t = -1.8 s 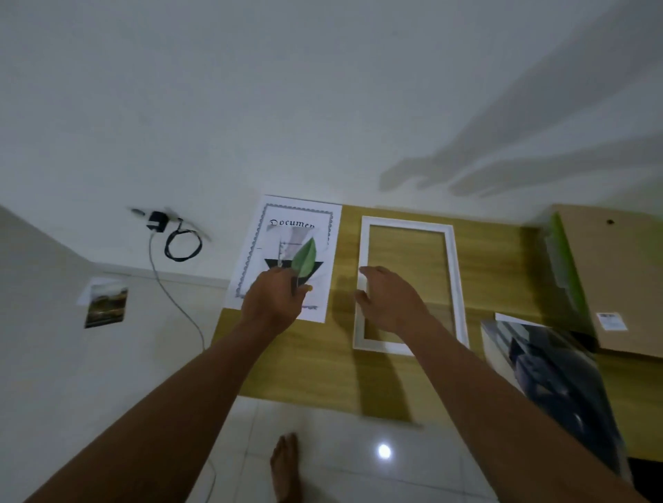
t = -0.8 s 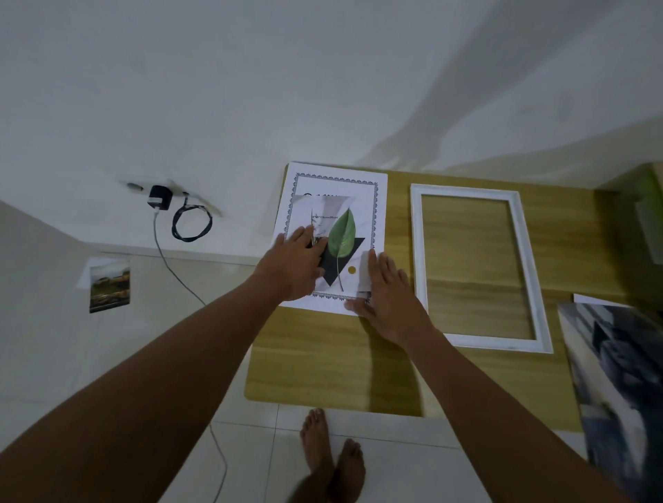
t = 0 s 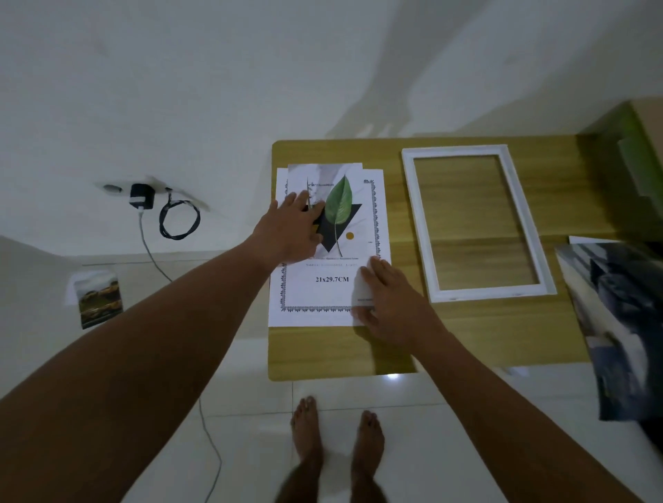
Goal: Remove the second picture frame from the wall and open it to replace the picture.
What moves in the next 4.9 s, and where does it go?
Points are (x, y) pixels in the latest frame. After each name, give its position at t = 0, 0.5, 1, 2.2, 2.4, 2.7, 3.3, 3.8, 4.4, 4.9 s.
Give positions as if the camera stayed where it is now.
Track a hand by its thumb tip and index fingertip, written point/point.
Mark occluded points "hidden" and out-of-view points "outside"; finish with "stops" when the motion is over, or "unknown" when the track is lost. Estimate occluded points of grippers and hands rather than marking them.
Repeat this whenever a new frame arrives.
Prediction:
loose leaf art print: (324, 211) (325, 203) (327, 195) (335, 182) stops
"Document Frame A4" paper sheet: (330, 246) (330, 252) (336, 270) (342, 314) (333, 317) (322, 313) (369, 292) (480, 257) (479, 220) (470, 221)
left hand: (320, 233)/(321, 198) (318, 225)/(318, 192) (323, 214)/(321, 181) (323, 214)/(313, 182) (304, 266)/(279, 240) (274, 285)/(264, 270) (353, 222)/(359, 228) (428, 206)/(382, 187) (454, 195)/(431, 171) (451, 207)/(425, 178)
right hand: (353, 306)/(363, 266) (352, 302)/(370, 272) (359, 301)/(374, 256) (361, 326)/(376, 269) (353, 327)/(371, 270) (341, 328)/(361, 277) (358, 271)/(350, 259) (556, 223)/(588, 159) (530, 196)/(541, 167) (504, 220)/(500, 199)

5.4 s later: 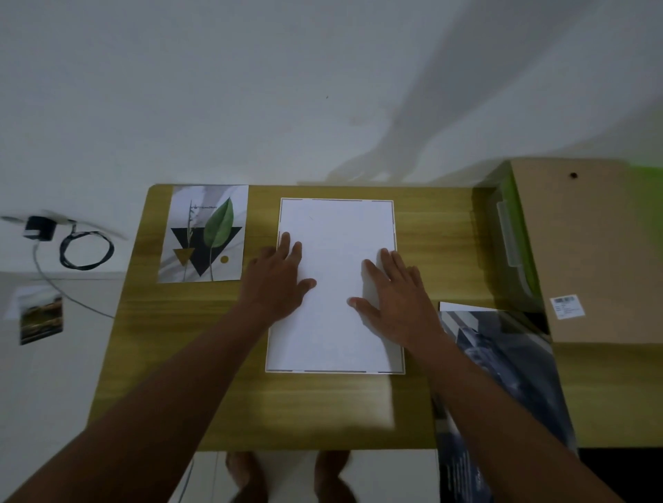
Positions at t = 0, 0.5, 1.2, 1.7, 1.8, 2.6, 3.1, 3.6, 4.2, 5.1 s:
brown backing board: (598, 249) (598, 249) (598, 249) (598, 249) (598, 249) (567, 250) (558, 250) (531, 242) (357, 253) (334, 275)
left hand: (315, 277)/(297, 237) (319, 274)/(304, 231) (312, 303)/(298, 251) (316, 305)/(301, 254) (316, 304)/(300, 254) (561, 249)/(536, 217) (565, 262)/(530, 214) (514, 269)/(506, 208) (306, 282)/(292, 228) (283, 294)/(276, 253)
right hand: (352, 294)/(369, 258) (355, 303)/(372, 259) (360, 314)/(376, 269) (364, 310)/(379, 267) (364, 310)/(379, 266) (628, 269)/(656, 232) (645, 282)/(661, 262) (627, 286)/(644, 249) (397, 295)/(428, 247) (366, 307)/(394, 270)

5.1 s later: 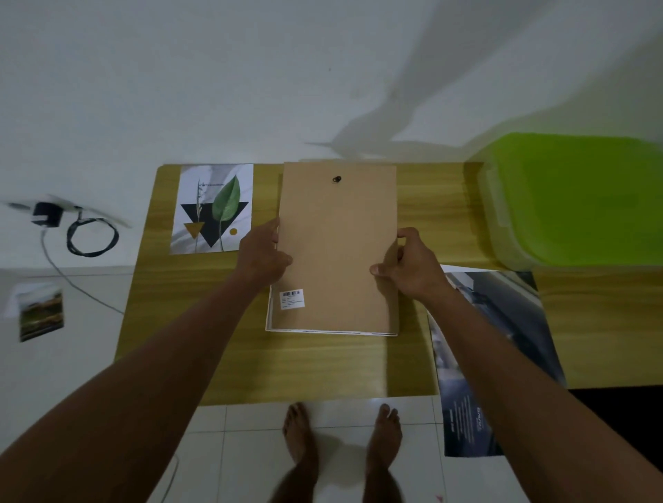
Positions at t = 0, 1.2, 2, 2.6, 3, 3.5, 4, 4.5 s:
white A4 picture frame: (335, 254) (335, 254) (351, 262) (352, 263) stops
brown backing board: (337, 247) (347, 260) (352, 261) (353, 262) stops
left hand: (291, 258)/(284, 221) (306, 268)/(292, 232) (291, 244)/(296, 225) (294, 243)/(295, 214) (296, 245)/(296, 220) (302, 243)/(299, 211) (297, 246)/(301, 223) (296, 245)/(298, 223)
right hand: (370, 269)/(394, 235) (381, 282)/(389, 229) (357, 236)/(383, 178) (363, 236)/(372, 185) (361, 237)/(367, 188) (363, 239)/(376, 201) (372, 229)/(391, 189) (374, 226)/(392, 190)

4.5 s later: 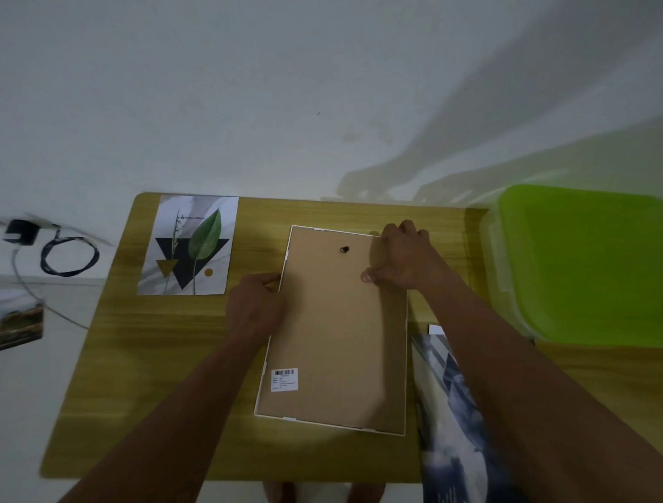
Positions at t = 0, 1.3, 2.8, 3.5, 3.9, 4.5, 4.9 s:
left hand: (273, 295)/(280, 268) (275, 300)/(284, 284) (352, 313)/(330, 262) (353, 309)/(331, 254) (356, 314)/(337, 260) (363, 336)/(339, 266) (356, 357)/(340, 304)
right hand: (361, 279)/(385, 238) (358, 261)/(354, 241) (353, 277)/(373, 244) (363, 327)/(380, 280) (361, 440)/(357, 340) (375, 402)/(354, 352) (358, 436)/(361, 354)

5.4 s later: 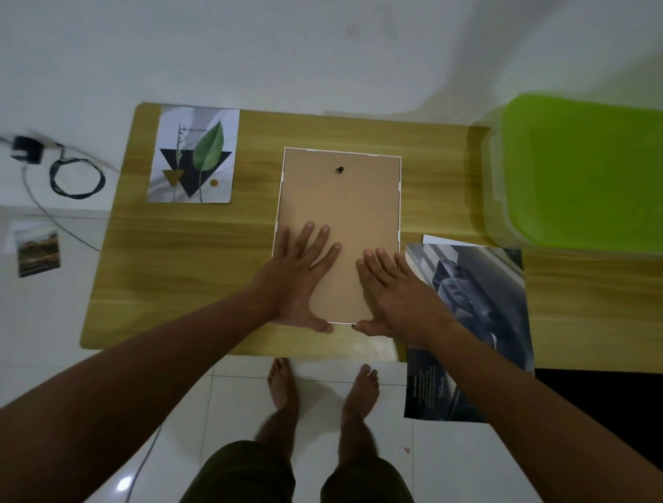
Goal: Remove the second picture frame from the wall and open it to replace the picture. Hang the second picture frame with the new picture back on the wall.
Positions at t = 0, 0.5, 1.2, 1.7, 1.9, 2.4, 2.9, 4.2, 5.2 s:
white A4 picture frame: (338, 234) (338, 234) (335, 229) (358, 180) (376, 151) outside outside hidden hidden
brown backing board: (338, 234) (337, 234) (335, 229) (358, 180) (376, 151) (565, 28) hidden hidden hidden
left hand: (335, 327)/(337, 241) (340, 299)/(323, 232) (323, 222)/(278, 183) (304, 183)/(284, 126) (297, 179)/(279, 86) unknown
right hand: (354, 322)/(362, 257) (341, 292)/(372, 222) (369, 227)/(389, 201) (410, 181)/(450, 131) (440, 156)/(494, 94) unknown

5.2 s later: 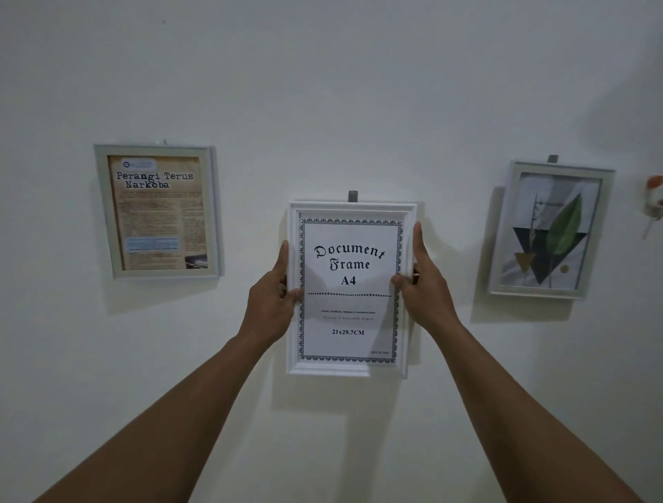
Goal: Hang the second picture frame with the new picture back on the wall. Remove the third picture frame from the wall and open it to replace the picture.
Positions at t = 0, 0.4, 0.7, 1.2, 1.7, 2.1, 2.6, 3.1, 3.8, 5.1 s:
small framed leaf picture: (551, 230) (551, 230) (551, 230) (551, 230) (551, 230) (551, 230) (551, 230) (537, 232) (538, 260) outside
left hand: (299, 288)/(285, 238) (299, 285)/(281, 236) (301, 288)/(284, 239) (302, 287)/(279, 234) (306, 284)/(278, 238) (347, 272)/(332, 231) (502, 264)/(485, 236) (506, 248)/(505, 202) (503, 277)/(491, 223) outside
right hand: (399, 273)/(419, 222) (394, 278)/(420, 225) (398, 272)/(423, 224) (400, 274)/(423, 232) (397, 269)/(426, 232) (425, 269)/(444, 236) (587, 271)/(611, 245) (587, 252)/(602, 223) (612, 279)/(629, 221) outside

